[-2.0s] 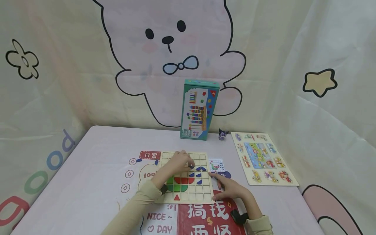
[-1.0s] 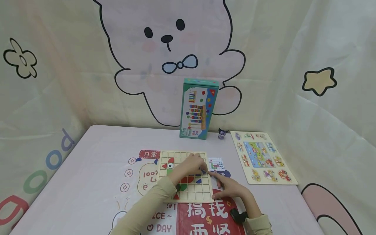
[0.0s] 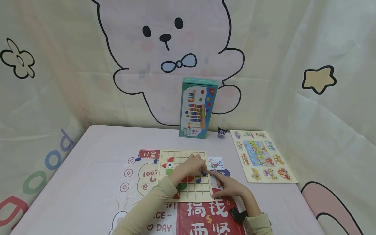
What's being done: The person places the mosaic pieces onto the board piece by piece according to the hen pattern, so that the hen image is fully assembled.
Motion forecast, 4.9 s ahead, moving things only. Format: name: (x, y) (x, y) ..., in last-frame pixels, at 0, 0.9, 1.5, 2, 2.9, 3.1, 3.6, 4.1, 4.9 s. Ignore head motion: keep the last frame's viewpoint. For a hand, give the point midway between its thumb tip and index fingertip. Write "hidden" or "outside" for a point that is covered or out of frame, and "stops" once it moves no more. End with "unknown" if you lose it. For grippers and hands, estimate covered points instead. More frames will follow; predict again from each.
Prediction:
blue mosaic piece: (137, 159) (137, 159) (137, 159) (137, 159) (137, 159) (135, 158) (134, 158) (137, 159) (152, 161)
left hand: (207, 176) (200, 171) (180, 168) (162, 167) (144, 162) (142, 162) (136, 160) (139, 161) (156, 165)

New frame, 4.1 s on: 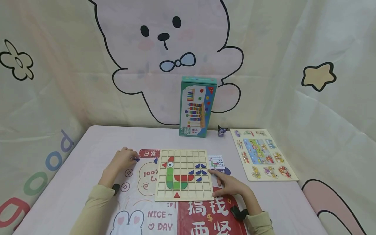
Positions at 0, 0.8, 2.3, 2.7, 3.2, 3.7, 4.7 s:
blue mosaic piece: (137, 159) (152, 161) (191, 173) (199, 175) (204, 177) stops
left hand: (139, 161) (156, 164) (195, 175) (203, 178) (208, 179) stops

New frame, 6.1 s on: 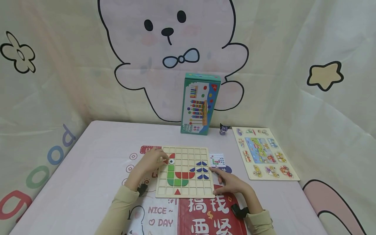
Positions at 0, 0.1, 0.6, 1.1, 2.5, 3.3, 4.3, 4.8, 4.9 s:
blue mosaic piece: (157, 157) (157, 157) (157, 157) (156, 156) (169, 162) (188, 172) (203, 181) (206, 183) (207, 184)
left hand: (170, 162) (167, 161) (162, 160) (158, 158) (171, 165) (192, 174) (206, 183) (209, 185) (210, 185)

